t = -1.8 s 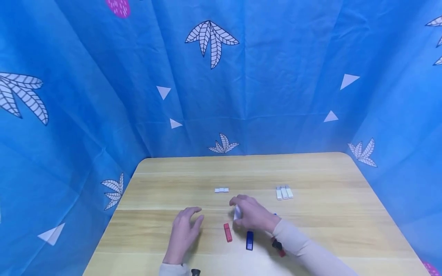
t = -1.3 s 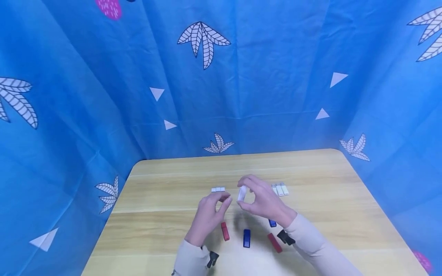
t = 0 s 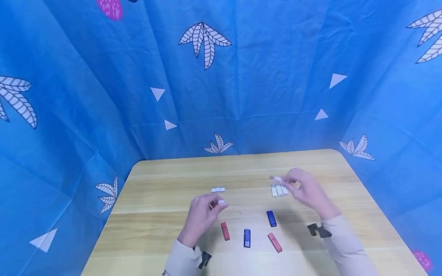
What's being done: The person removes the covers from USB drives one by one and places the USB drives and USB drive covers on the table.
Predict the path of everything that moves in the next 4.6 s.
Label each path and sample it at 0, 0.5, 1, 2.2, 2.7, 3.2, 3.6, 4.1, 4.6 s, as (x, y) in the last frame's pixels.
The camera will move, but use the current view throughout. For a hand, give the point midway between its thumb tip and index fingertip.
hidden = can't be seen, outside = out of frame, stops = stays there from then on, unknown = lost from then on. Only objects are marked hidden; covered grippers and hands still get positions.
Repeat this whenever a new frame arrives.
white USB drive: (278, 180) (274, 172) (266, 187) (270, 192) stops
white USB cover: (222, 202) (221, 195) hidden (228, 183) (231, 188) (228, 189) stops
left hand: (227, 205) (222, 200) (223, 199) (226, 185) (229, 189) (226, 189) (224, 188) (199, 194) (187, 221)
right hand: (275, 185) (274, 177) (265, 194) (274, 184) (281, 183) (285, 183) (286, 181) (271, 187) (264, 211)

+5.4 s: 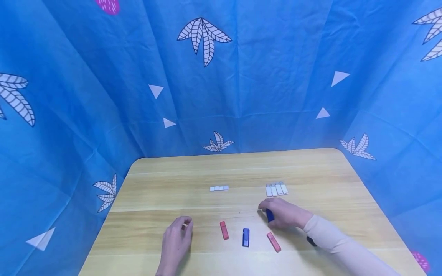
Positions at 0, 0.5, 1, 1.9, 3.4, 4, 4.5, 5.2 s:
blue USB drive: (269, 215) (263, 196) (257, 190) (251, 192) (268, 192) (262, 185) (262, 190) (263, 191)
blue USB cover: (271, 220) (262, 202) (254, 195) (250, 186) hidden (227, 183) (228, 189) (228, 185)
left hand: (189, 223) (208, 212) (247, 202) (250, 187) unknown
right hand: (262, 217) (256, 199) (248, 194) (247, 198) (266, 201) (263, 193) (262, 196) (265, 193)

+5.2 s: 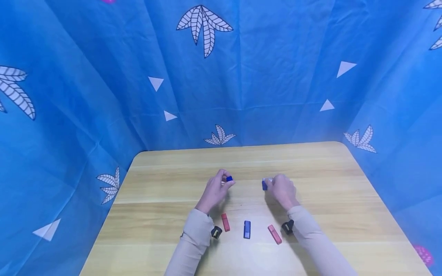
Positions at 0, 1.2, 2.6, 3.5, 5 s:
blue USB drive: (247, 228) (247, 228) (246, 228) (250, 192) (250, 184)
blue USB cover: (247, 235) (247, 235) (246, 234) (247, 198) (241, 181)
left hand: (230, 179) (233, 184) (208, 187) (224, 185) (244, 185)
right hand: (267, 186) (261, 182) (240, 232) (243, 193) (244, 186)

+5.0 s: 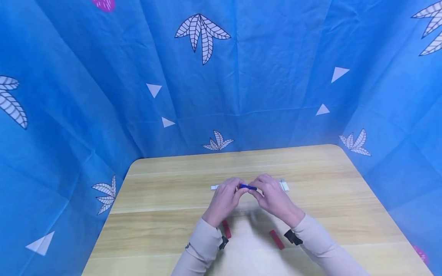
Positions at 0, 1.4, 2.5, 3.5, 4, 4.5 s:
blue USB drive: (251, 188) (277, 172) (256, 189) (260, 191) stops
blue USB cover: (242, 186) (211, 182) (235, 184) (238, 188) stops
left hand: (245, 189) (215, 186) (235, 185) (236, 189) (234, 188) (225, 181)
right hand: (246, 191) (273, 177) (255, 196) (264, 186) (272, 186) (273, 206)

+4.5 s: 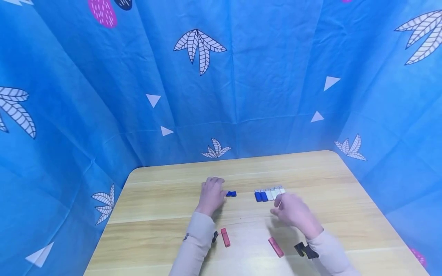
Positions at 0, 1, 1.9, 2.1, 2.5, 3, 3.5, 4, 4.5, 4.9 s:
red USB drive: (277, 248) (267, 238) (253, 196) (250, 199) (248, 201) (282, 175) (260, 176) (250, 189) (252, 196) (253, 197)
red USB cover: (271, 240) (264, 235) (247, 194) (245, 198) (241, 202) (200, 189) (207, 188) (209, 191) (213, 190) (226, 187)
left hand: (223, 187) (216, 209) (252, 199) (250, 202) (244, 207) (203, 191) (207, 186) (207, 187) (212, 191) (225, 189)
right hand: (271, 211) (267, 240) (251, 203) (249, 206) (246, 204) (280, 179) (258, 180) (247, 193) (250, 200) (251, 199)

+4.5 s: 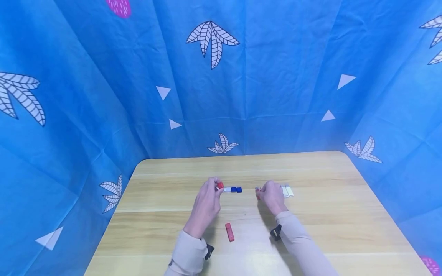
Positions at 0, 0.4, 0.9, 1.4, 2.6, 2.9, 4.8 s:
red USB cover: (220, 185) (233, 183) (246, 188) stops
red USB drive: (230, 235) (230, 235) (230, 235) (230, 235) (229, 235) (231, 230) (285, 186)
red USB cover: (228, 225) (228, 225) hidden hidden (228, 226) (228, 226) (193, 179)
left hand: (219, 186) (232, 185) (244, 192) (242, 192) (198, 202) (201, 200) (195, 182)
right hand: (256, 197) (257, 196) (259, 196) (259, 195) (226, 235) (230, 234) (278, 190)

